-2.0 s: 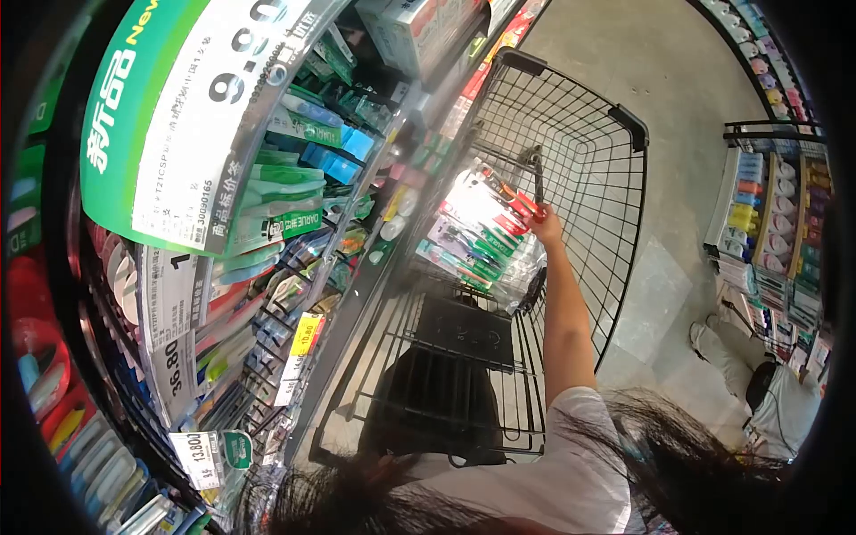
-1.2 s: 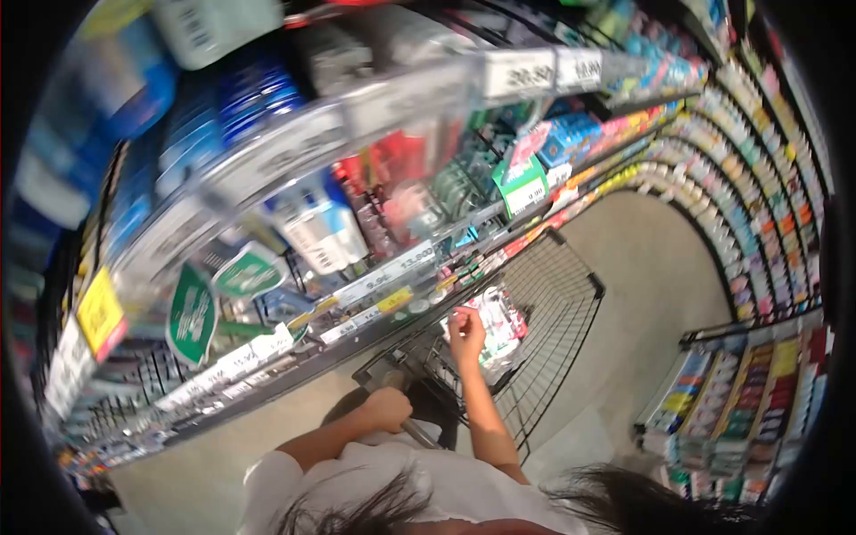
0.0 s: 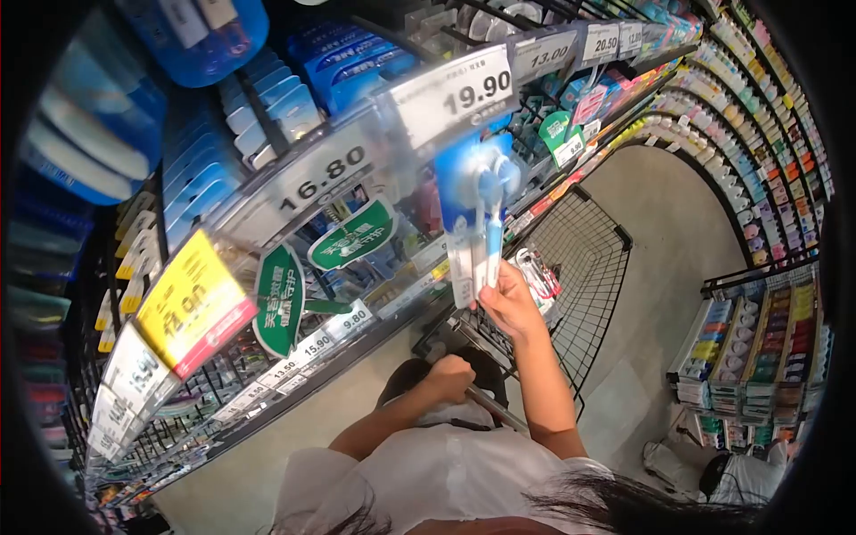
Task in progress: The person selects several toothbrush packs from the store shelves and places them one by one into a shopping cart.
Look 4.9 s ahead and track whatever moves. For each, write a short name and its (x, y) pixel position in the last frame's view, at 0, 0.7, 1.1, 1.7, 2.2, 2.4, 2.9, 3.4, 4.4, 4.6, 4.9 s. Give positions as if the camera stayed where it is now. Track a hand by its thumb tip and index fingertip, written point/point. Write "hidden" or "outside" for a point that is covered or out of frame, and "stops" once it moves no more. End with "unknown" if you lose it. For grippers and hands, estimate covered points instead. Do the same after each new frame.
black wire shopping cart: (542, 301) (534, 318) (542, 310) (537, 309) (539, 312) (534, 317) (534, 319) (571, 306) (597, 263) stops
blue and white toothbrush pack: (476, 214) (572, 273) (554, 269) (596, 246) stops
slim green and pink toothbrush pack: (505, 305) (505, 305) (505, 305) (505, 305) (505, 305) (505, 305) (505, 305) (505, 305) (586, 240) (604, 234) (614, 174)
left hand: (460, 394)/(459, 385) (462, 388)/(462, 385) (461, 391)/(459, 387) (472, 397)/(473, 387) (464, 392)/(463, 387) (456, 396)/(455, 390) (467, 386)/(465, 381) (529, 343)/(525, 343) (576, 308)/(571, 303) (576, 305)/(572, 298) (570, 300)/(568, 294)
right hand: (483, 288)/(469, 263) (577, 286)/(578, 289) (570, 275)/(573, 279) (539, 327)/(544, 332) (523, 352)/(530, 354) (518, 358)/(525, 360) (527, 330)/(531, 327) (542, 294)/(545, 288) (592, 256)/(592, 254) (607, 251)/(610, 246) (620, 201)/(623, 195)

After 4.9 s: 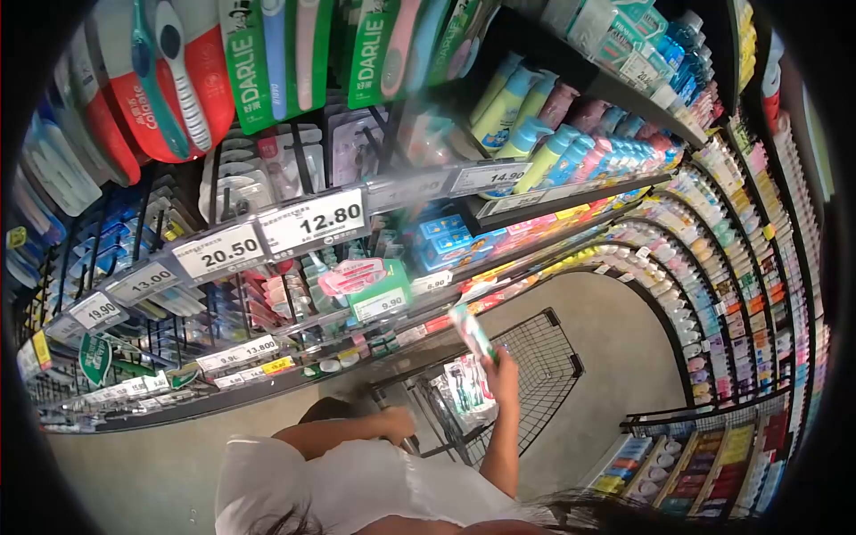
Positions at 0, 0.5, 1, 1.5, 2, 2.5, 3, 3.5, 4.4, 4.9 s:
black wire shopping cart: (488, 391) (491, 388) (489, 389) (479, 404) (465, 423) (431, 438) (437, 433) (443, 433) (455, 414) (456, 408)
slim green and pink toothbrush pack: (472, 334) (442, 238) (447, 217) (443, 217) hidden hidden hidden hidden hidden hidden
green Darlie pack with purple toothbrushes: (383, 410) (383, 410) (383, 410) (383, 410) (383, 410) (383, 410) (383, 410) (383, 410) (383, 410) (424, 405)
left hand: (396, 442)/(399, 435) (393, 439)/(398, 433) (394, 437)/(398, 433) (391, 454)/(395, 445) (382, 465)/(387, 456) (359, 463)/(363, 455) (339, 455)/(345, 446) (342, 459)/(345, 450) (334, 471)/(337, 464) (340, 474)/(342, 464)
right hand: (484, 360)/(491, 354) (439, 249)/(445, 237) (444, 237)/(458, 216) (447, 239)/(460, 216) (416, 374)/(415, 384) unknown

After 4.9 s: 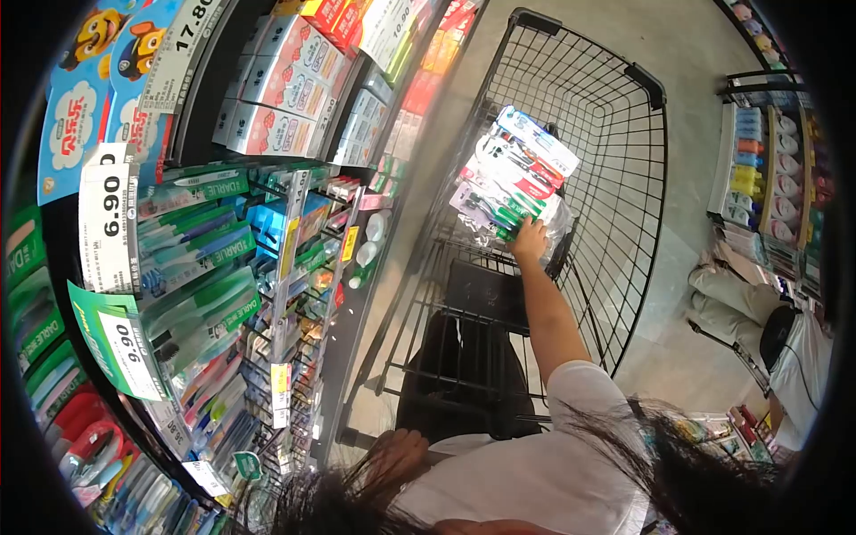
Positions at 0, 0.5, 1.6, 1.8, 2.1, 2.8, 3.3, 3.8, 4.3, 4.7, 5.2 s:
black wire shopping cart: (528, 221) (524, 223) (552, 333) (552, 349) (528, 349) (505, 362) (510, 316) (525, 229) (516, 211) (515, 209) (504, 296)
green Darlie pack with white toothbrushes: (511, 191) (511, 191) (511, 191) (511, 191) (511, 191) (511, 191) (511, 191) (511, 191) (480, 185) (478, 199) (484, 312)
left hand: (425, 465)/(417, 454) (428, 455)/(421, 443) (427, 443)/(424, 430) (426, 446)/(423, 433) (428, 446)/(425, 432) (430, 454)/(422, 440) (428, 450)/(426, 438) (430, 465)/(426, 458) (423, 456)/(419, 458) (425, 458)/(421, 455) (423, 460)/(419, 449)

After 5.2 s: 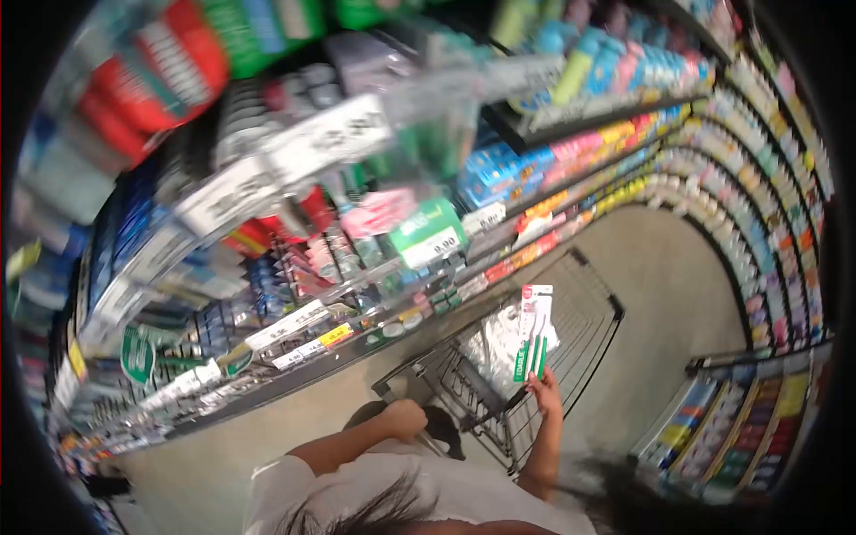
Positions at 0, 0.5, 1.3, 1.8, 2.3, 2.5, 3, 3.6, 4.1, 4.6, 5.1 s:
black wire shopping cart: (522, 354) (520, 360) (512, 354) (514, 351) (506, 353) (514, 357) (525, 350) (528, 346) (522, 348) (507, 368) (480, 382)
green Darlie pack with white toothbrushes: (534, 334) (432, 212) (416, 216) (407, 205) (380, 219) hidden hidden hidden hidden hidden hidden
red and white Colgate twin toothbrush pack: (523, 329) (523, 329) (523, 329) (523, 329) (523, 329) (523, 329) (523, 329) (521, 329) (508, 353) (471, 359) (314, 254)
left hand: (408, 435)/(409, 427) (421, 434)/(420, 426) (413, 433)/(417, 423) (415, 431)/(417, 422) (417, 432)/(420, 421) (416, 434)/(417, 426) (406, 437)/(405, 431) (417, 432)/(416, 427) (403, 441)/(405, 432) (407, 435)/(411, 427) (387, 440)/(391, 432)
right hand: (530, 374)/(531, 367) (457, 255)/(461, 230) (425, 258)/(427, 238) (401, 248)/(405, 228) (389, 260)/(406, 235) (471, 340)/(471, 335) (517, 376)/(526, 373) (523, 346)/(526, 355) (514, 378)/(512, 378) (476, 403)/(491, 369) (321, 326)/(335, 278)

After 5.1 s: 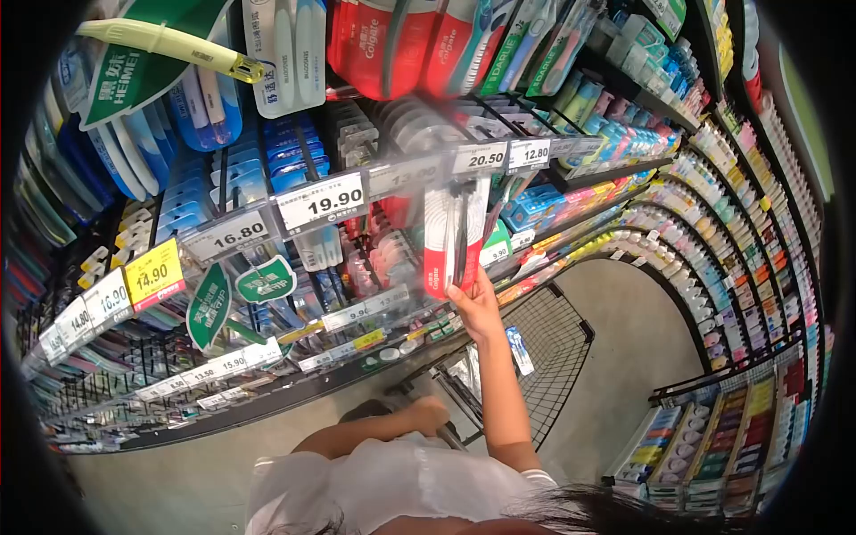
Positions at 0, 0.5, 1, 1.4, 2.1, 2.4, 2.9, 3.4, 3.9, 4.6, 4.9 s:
black wire shopping cart: (515, 368) (508, 365) (511, 363) (510, 366) (496, 381) (486, 386) (490, 396) (448, 419) (446, 418) (454, 410) (462, 395)
red and white Colgate twin toothbrush pack: (455, 230) (452, 223) (445, 225) (428, 188) (428, 188) (428, 188) (428, 188) hidden hidden hidden hidden
red and gray pack with orange toothbrush: (511, 361) (511, 361) (511, 361) (511, 361) (511, 361) (474, 387) (474, 390) (482, 313) (418, 241) (415, 237) (415, 245)
left hand: (430, 432)/(432, 424) (426, 432)/(429, 425) (430, 432)/(431, 423) (431, 428)/(432, 422) (389, 447)/(391, 442) (376, 468)/(379, 460) (376, 469)/(377, 463) (348, 467)/(354, 460) (349, 469)/(350, 460) (353, 466)/(356, 456) (355, 464)/(358, 454)
right hand: (446, 289)/(456, 254) (447, 277)/(452, 245) (449, 270)/(456, 250) (445, 308)/(449, 297) (490, 403)/(499, 401) (482, 405)/(494, 398) (485, 410)/(484, 416) (446, 375)/(451, 363) (367, 319)/(371, 298) (374, 301)/(378, 282) (387, 304)/(390, 285)

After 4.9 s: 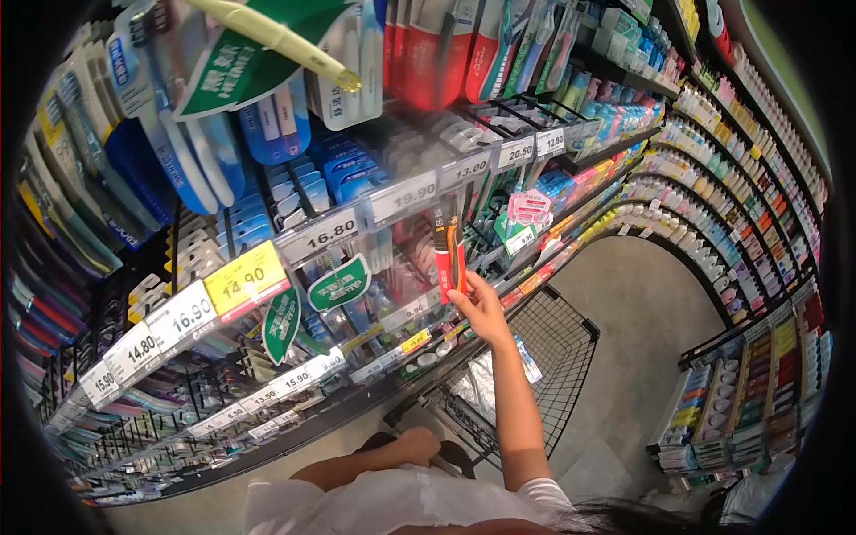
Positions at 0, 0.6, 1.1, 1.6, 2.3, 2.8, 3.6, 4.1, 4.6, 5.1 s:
black wire shopping cart: (515, 374) (550, 352) (557, 349) (559, 343) (559, 345) (561, 343) (550, 342) (545, 335) (545, 339) (541, 349)
red and gray pack with orange toothbrush: (449, 243) (534, 272) (571, 225) (563, 212) (561, 210) (574, 211) (560, 224) (451, 244) (440, 246) (399, 219)
left hand: (425, 461)/(425, 452) (471, 431)/(469, 423) (483, 420)/(481, 409) (484, 418)/(478, 404) (484, 416)/(477, 405) (486, 419)/(476, 405) (480, 415)/(480, 405) (479, 409)/(478, 404) (481, 412)/(479, 405) (476, 420)/(476, 412)
right hand: (448, 291)/(446, 275) (540, 337)/(516, 314) (569, 301)/(546, 262) (563, 296)/(535, 260) (569, 300)/(536, 263) (569, 295)/(541, 260) (544, 293)/(519, 264) (472, 286)/(468, 263) (457, 284)/(459, 259) (465, 302)/(472, 282)

